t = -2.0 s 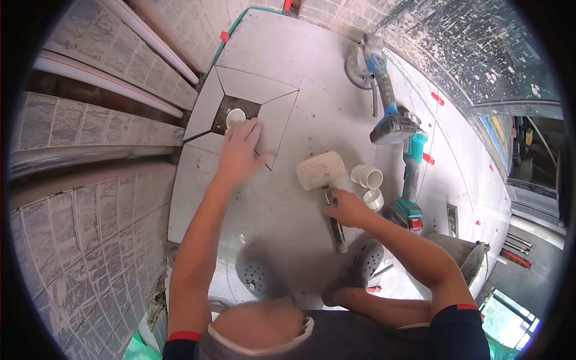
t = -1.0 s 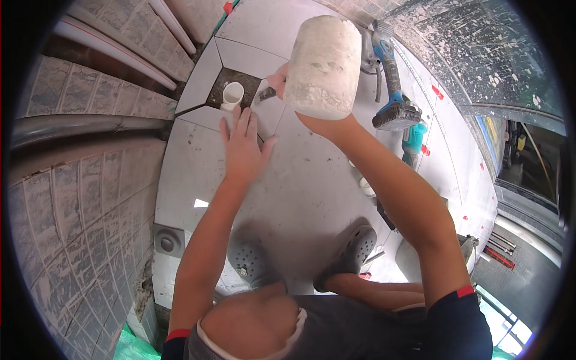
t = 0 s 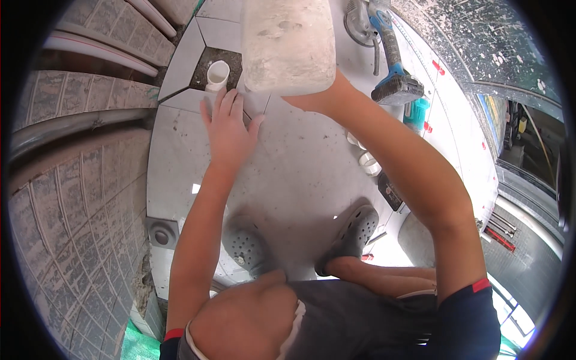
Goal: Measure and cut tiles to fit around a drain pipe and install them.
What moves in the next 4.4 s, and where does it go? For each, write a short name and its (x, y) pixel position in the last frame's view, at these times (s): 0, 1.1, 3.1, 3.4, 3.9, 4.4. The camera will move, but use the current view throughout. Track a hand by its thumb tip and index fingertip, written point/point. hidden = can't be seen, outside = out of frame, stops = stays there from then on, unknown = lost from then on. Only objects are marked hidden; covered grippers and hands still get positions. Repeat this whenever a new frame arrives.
white rubber mallet: (288, 49) (312, 50) (369, 90) outside outside outside
trapezoid gray tile piece: (193, 102) (196, 104) (215, 99) stops
left hand: (258, 118)/(239, 96) (261, 117)/(242, 97) (260, 58)/(258, 32) (248, 36)/(261, 9) (236, 37)/(254, 14) (221, 36)/(237, 11)
right hand: (254, 65)/(239, 44) (261, 60)/(256, 49) (318, 76)/(312, 44) outside outside (269, 0)/outside

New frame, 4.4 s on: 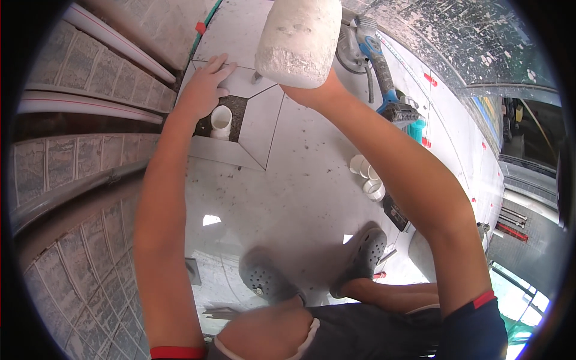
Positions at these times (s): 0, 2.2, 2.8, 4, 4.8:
white rubber mallet: (297, 45) (375, 110) (327, 107) (333, 159) (320, 183)
trapezoid gray tile piece: (219, 152) (219, 152) (203, 156) (204, 165) (227, 167)
left hand: (224, 92)/(236, 65) (230, 102)/(223, 77) (267, 165)/(242, 140) (255, 219)/(249, 192) (221, 178)/(212, 158)
right hand: (267, 67)/(259, 49) (310, 128)/(308, 125) (283, 130)/(283, 131) (315, 207)/(311, 203) (314, 231)/(314, 225)

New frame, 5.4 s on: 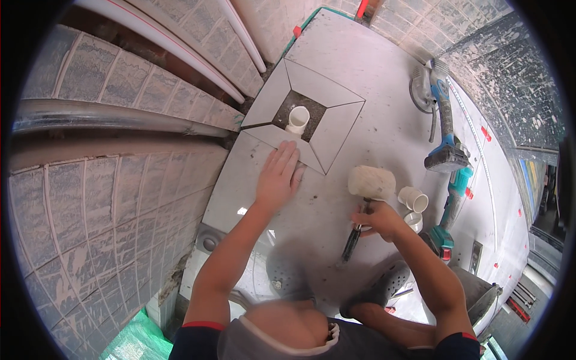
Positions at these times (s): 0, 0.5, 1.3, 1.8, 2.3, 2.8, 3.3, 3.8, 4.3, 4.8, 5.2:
white rubber mallet: (371, 185) (388, 146) (389, 159) (384, 161) (379, 164) (383, 160) (390, 157) (389, 156) (389, 158) (393, 159) (399, 156)
trapezoid gray tile piece: (275, 137) (293, 150) (294, 151) (293, 151) (270, 140) (267, 137) (295, 152) (293, 151) (270, 138) (288, 147) (285, 145)
left hand: (300, 170)/(297, 151) (275, 112)/(260, 97) (275, 111)/(256, 96) (273, 113)/(253, 97) (303, 155)/(289, 131) (300, 164)/(303, 139) (293, 153)/(317, 137) (295, 152)/(318, 133) (309, 160)/(311, 134) (310, 159)/(319, 132) (310, 144)/(317, 121)
right hand: (353, 218)/(356, 216) (355, 174)/(358, 176) (360, 182)/(363, 183) (357, 184)/(359, 185) (349, 189)/(349, 190) (358, 187)/(357, 187) (370, 180)/(368, 181) (371, 179)/(368, 179) (368, 182)/(368, 183) (376, 184)/(373, 186) (386, 177)/(386, 180)

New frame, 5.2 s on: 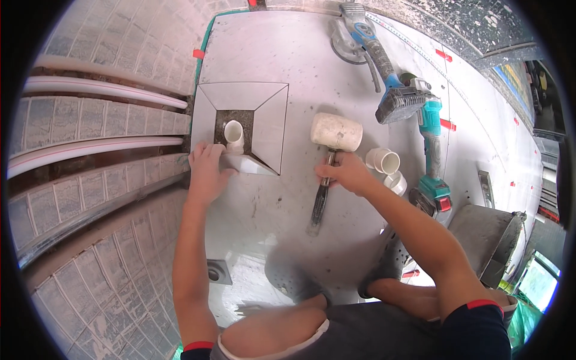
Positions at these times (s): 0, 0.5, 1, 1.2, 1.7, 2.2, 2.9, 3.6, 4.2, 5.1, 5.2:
white rubber mallet: (337, 134) (336, 134) (333, 137) (333, 138) (332, 167) (331, 173) stops
teal cordless angle grinder: (432, 147) (432, 147) (432, 147) (432, 147) (432, 147) (427, 140) (479, 142) (333, 185) (314, 176) stops
trapezoid gray tile piece: (239, 163) (236, 177) (253, 221) (257, 217) stops
trapezoid gray tile piece: (269, 130) (269, 130) (269, 130) (269, 130) (270, 131) (261, 186) (297, 249) (276, 274) stops
left hand: (230, 170)/(224, 148) (222, 175)/(223, 170) (234, 220)/(232, 218) (235, 198)/(229, 193) (245, 139)/(238, 142) (242, 188)/(245, 190) (281, 261)/(279, 263) (259, 252)/(282, 246) (261, 225)/(279, 222) (251, 222)/(269, 222) (254, 222)/(272, 221)
right hand: (318, 170)/(322, 171) (318, 168)/(323, 173) (310, 175)/(314, 175) (308, 178)/(313, 181) (314, 209)/(330, 208) (422, 176)/(430, 170) (456, 170)/(452, 169) (268, 272)/(275, 256) (252, 249)/(256, 240) (252, 244)/(261, 223) (251, 244)/(259, 234)

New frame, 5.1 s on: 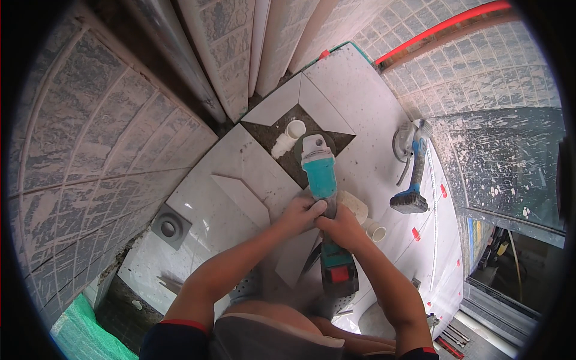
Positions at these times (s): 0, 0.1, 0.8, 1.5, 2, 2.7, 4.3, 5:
teal cordless angle grinder: (326, 200) (326, 200) (324, 200) (323, 199) (321, 197) (321, 196) (316, 194) (361, 183)
left hand: (322, 203)/(322, 212) (321, 204)/(322, 213) (320, 207)/(324, 211) (320, 206)/(322, 209) (317, 205)/(321, 208) (317, 204)/(319, 209) (313, 202)/(314, 211) (359, 196)/(345, 197)
right hand: (317, 220)/(322, 209) (319, 219)/(321, 216) (318, 221)/(320, 218) (316, 220)/(317, 215) (315, 219)/(316, 216) (315, 218)/(315, 214) (310, 216)/(311, 212) (335, 214)/(333, 197)

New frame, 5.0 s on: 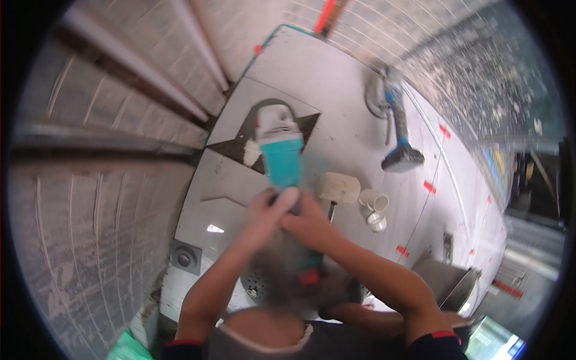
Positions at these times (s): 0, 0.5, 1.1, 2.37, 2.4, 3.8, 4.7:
teal cordless angle grinder: (286, 182) (286, 175) (273, 169) (272, 167) stops
left hand: (295, 194)/(292, 195) (306, 182)/(290, 175) (292, 169)/(277, 164) (286, 169)/(272, 162) (287, 169)/(272, 162) (288, 170)/(273, 159) (290, 166)/(275, 156)
right hand: (278, 217)/(281, 198) (269, 201)/(265, 193) (260, 187)/(255, 178) (259, 186)/(255, 178) stops

